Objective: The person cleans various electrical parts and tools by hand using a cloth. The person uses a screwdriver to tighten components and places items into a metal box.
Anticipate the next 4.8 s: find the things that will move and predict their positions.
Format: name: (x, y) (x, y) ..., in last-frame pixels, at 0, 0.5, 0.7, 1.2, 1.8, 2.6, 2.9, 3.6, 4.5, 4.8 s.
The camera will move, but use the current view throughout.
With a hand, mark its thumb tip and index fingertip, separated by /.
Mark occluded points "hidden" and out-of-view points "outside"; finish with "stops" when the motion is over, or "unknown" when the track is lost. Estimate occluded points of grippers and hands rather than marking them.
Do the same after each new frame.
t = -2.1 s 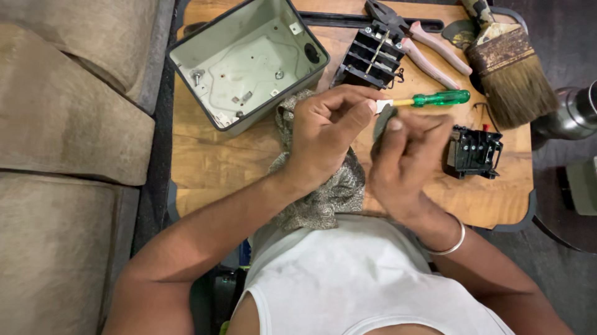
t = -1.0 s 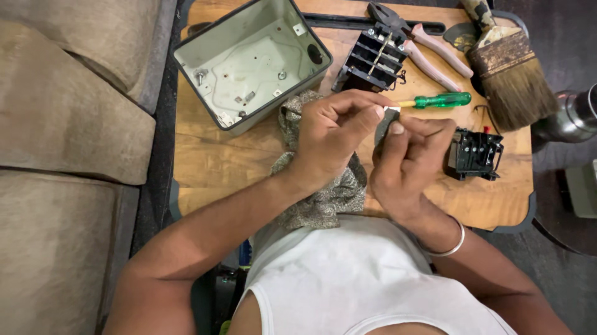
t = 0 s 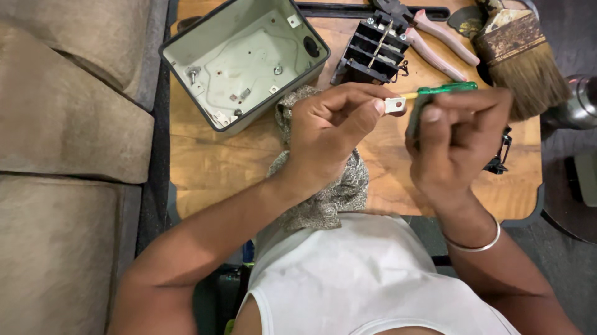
dark sandpaper scrap: (416, 115) (401, 115) (404, 121) (397, 118) (398, 118) (391, 117) (395, 114) (405, 101) (406, 100) (408, 94)
left hand: (377, 108)/(385, 110) (376, 111)/(382, 110) (378, 110)/(386, 108) (375, 108)/(382, 103) (380, 109)/(388, 107) (379, 108)/(389, 105) (378, 110)/(390, 107) (381, 105)/(390, 98) stops
right hand: (439, 104)/(451, 105) (414, 109)/(428, 116) (420, 111)/(432, 117) (413, 113)/(425, 120) (412, 117)/(424, 122) (410, 116)/(419, 119) (412, 116)/(422, 115) (420, 100)/(431, 108) (421, 97)/(428, 103) (423, 94)/(430, 102)

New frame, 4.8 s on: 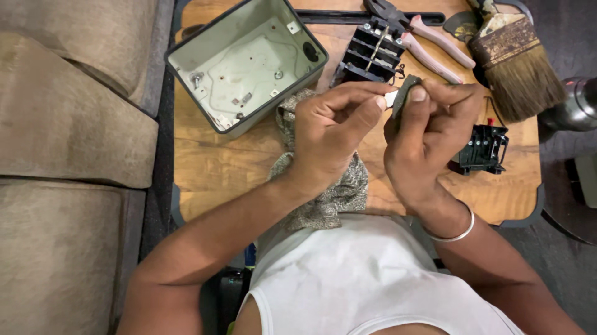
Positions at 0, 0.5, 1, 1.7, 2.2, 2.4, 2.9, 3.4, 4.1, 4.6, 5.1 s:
small silver contact plate: (391, 98) (389, 98) (392, 93) (395, 92) (399, 99) (402, 105) (407, 116) (407, 115) (386, 103) (387, 110) (391, 113)
dark sandpaper scrap: (403, 95) (393, 107) (390, 109) (384, 114) (449, 86) (449, 115) (445, 126) (445, 128) (413, 109) (399, 106) (404, 112)
left hand: (377, 103)/(384, 102) (377, 106)/(386, 93) (378, 102)/(387, 98) (376, 100)/(387, 94) (382, 104)/(391, 97) (385, 108)/(394, 101) (390, 117)/(397, 115) (392, 126)/(401, 119) (378, 106)/(387, 100) (382, 113)/(384, 117) (385, 117)/(389, 110)
right hand: (417, 95)/(424, 102) (409, 102)/(418, 108) (408, 104)/(415, 110) (397, 118)/(409, 117) (467, 71)/(468, 75) (430, 106)/(428, 98) (402, 125)/(418, 102) (406, 123)/(428, 109) (424, 116)/(431, 80) (410, 103)/(407, 91) (414, 109)/(413, 95)

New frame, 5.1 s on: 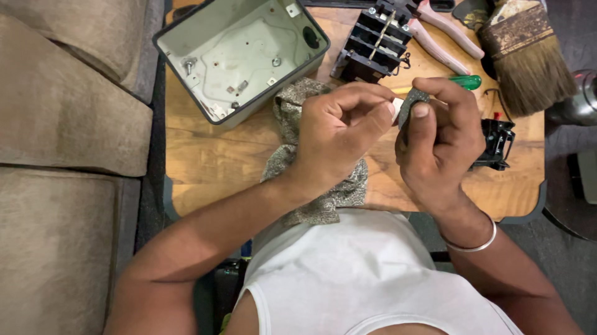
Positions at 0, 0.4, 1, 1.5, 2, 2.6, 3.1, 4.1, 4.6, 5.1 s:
dark sandpaper scrap: (410, 106) (411, 102) (407, 105) (398, 110) (429, 101) (405, 109) (412, 105) (411, 112) (408, 118) (411, 109)
right hand: (421, 103)/(420, 89) (423, 103)/(421, 91) (418, 103)/(415, 93) (408, 106)/(405, 94) (447, 92)/(440, 77) (414, 106)/(411, 94) (423, 98)/(419, 89) (426, 101)/(418, 87) (425, 103)/(415, 97) (426, 99)/(417, 92)

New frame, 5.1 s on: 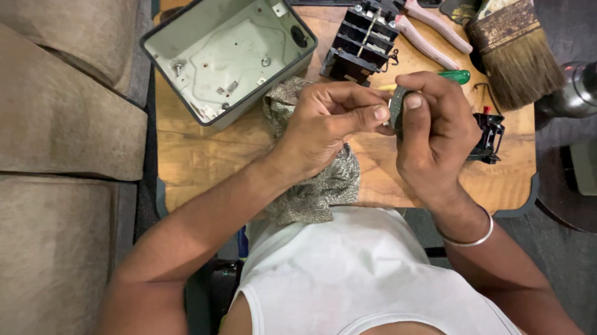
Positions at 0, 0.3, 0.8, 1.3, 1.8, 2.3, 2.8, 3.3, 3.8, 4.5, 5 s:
small silver contact plate: (388, 113) (389, 115) (400, 122) (395, 117) (400, 136) (410, 106) (415, 91) (401, 117) (378, 124) hidden hidden
dark sandpaper scrap: (397, 104) (400, 103) (459, 75) hidden hidden hidden (392, 141) stops
grey patterned cloth: (322, 183) (322, 183) (322, 183) (322, 183) (322, 183) (322, 183) (322, 183) (322, 183) (314, 165) (326, 171) (329, 177)
left hand: (378, 113)/(384, 110) (379, 117)/(385, 109) (385, 123)/(396, 118) (379, 117)/(392, 112) (389, 140)/(393, 132) (421, 145)/(430, 132) outside/(484, 318) outside (323, 156)/(311, 129) (341, 137)/(338, 115) (329, 127)/(336, 113)
right hand: (416, 95)/(407, 88) (420, 94)/(412, 83) (479, 56)/(469, 42) (390, 139)/(398, 122) (415, 121)/(397, 127) (432, 102)/(422, 105) (435, 80)/(427, 93) (420, 116)/(415, 112) (391, 122)/(387, 119) (354, 130)/(350, 123) (352, 132)/(356, 124)

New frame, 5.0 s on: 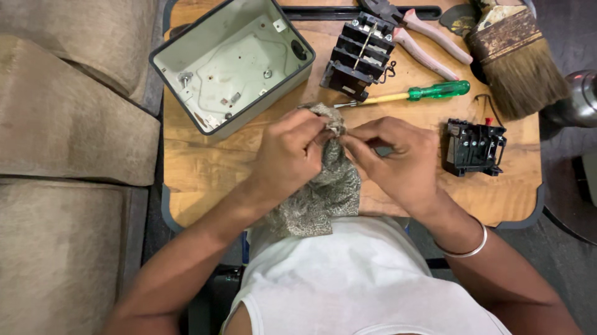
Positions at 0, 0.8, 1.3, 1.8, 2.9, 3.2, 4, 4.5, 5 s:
small silver contact plate: hidden hidden hidden hidden hidden hidden (374, 116) (414, 84) (374, 73)
grey patterned cloth: (325, 184) (334, 181) (338, 186) (333, 187) (334, 193) (332, 191) (329, 189) (319, 185) (305, 187)
black ribbed contactor block: (359, 56) (359, 56) (359, 56) (359, 56) (359, 56) (359, 56) (359, 56) (359, 56) (375, 52)
left hand: (326, 135)/(332, 121) (339, 134)/(333, 117) (352, 148)/(345, 122) (331, 140)/(323, 138) (343, 148)/(330, 135) (347, 153)/(323, 144) (329, 144)/(324, 130) (292, 154)/(313, 133) (344, 91)/(384, 12)
right hand: (348, 139)/(353, 132) (352, 141)/(351, 128) (357, 137)/(360, 121) (357, 145)/(391, 134) (360, 133)/(351, 132) (353, 153)/(346, 136) (381, 116)/(382, 111) (429, 81)/(431, 72) (388, 74)/(387, 73)

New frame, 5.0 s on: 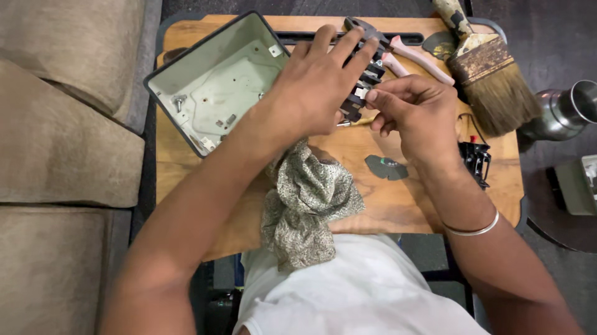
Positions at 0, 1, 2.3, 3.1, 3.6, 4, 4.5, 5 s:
black ribbed contactor block: (362, 74) (358, 80) (335, 73) stops
open grey metal box: (218, 84) (218, 84) (218, 84) (218, 84) (235, 87) (233, 86) (229, 82) (229, 78)
left hand: (334, 109)/(369, 40) (342, 111)/(365, 41) (279, 175)/(289, 167) (189, 99)/(207, 92) (232, 167)/(176, 40) (240, 159)/(196, 54) stops
right hand: (375, 94)/(373, 93) (389, 86)/(420, 72) (415, 121)/(403, 111) (384, 137)/(385, 127) (307, 111)/(313, 105) (279, 94)/(267, 75) (266, 106)/(262, 86) (269, 99)/(261, 78)

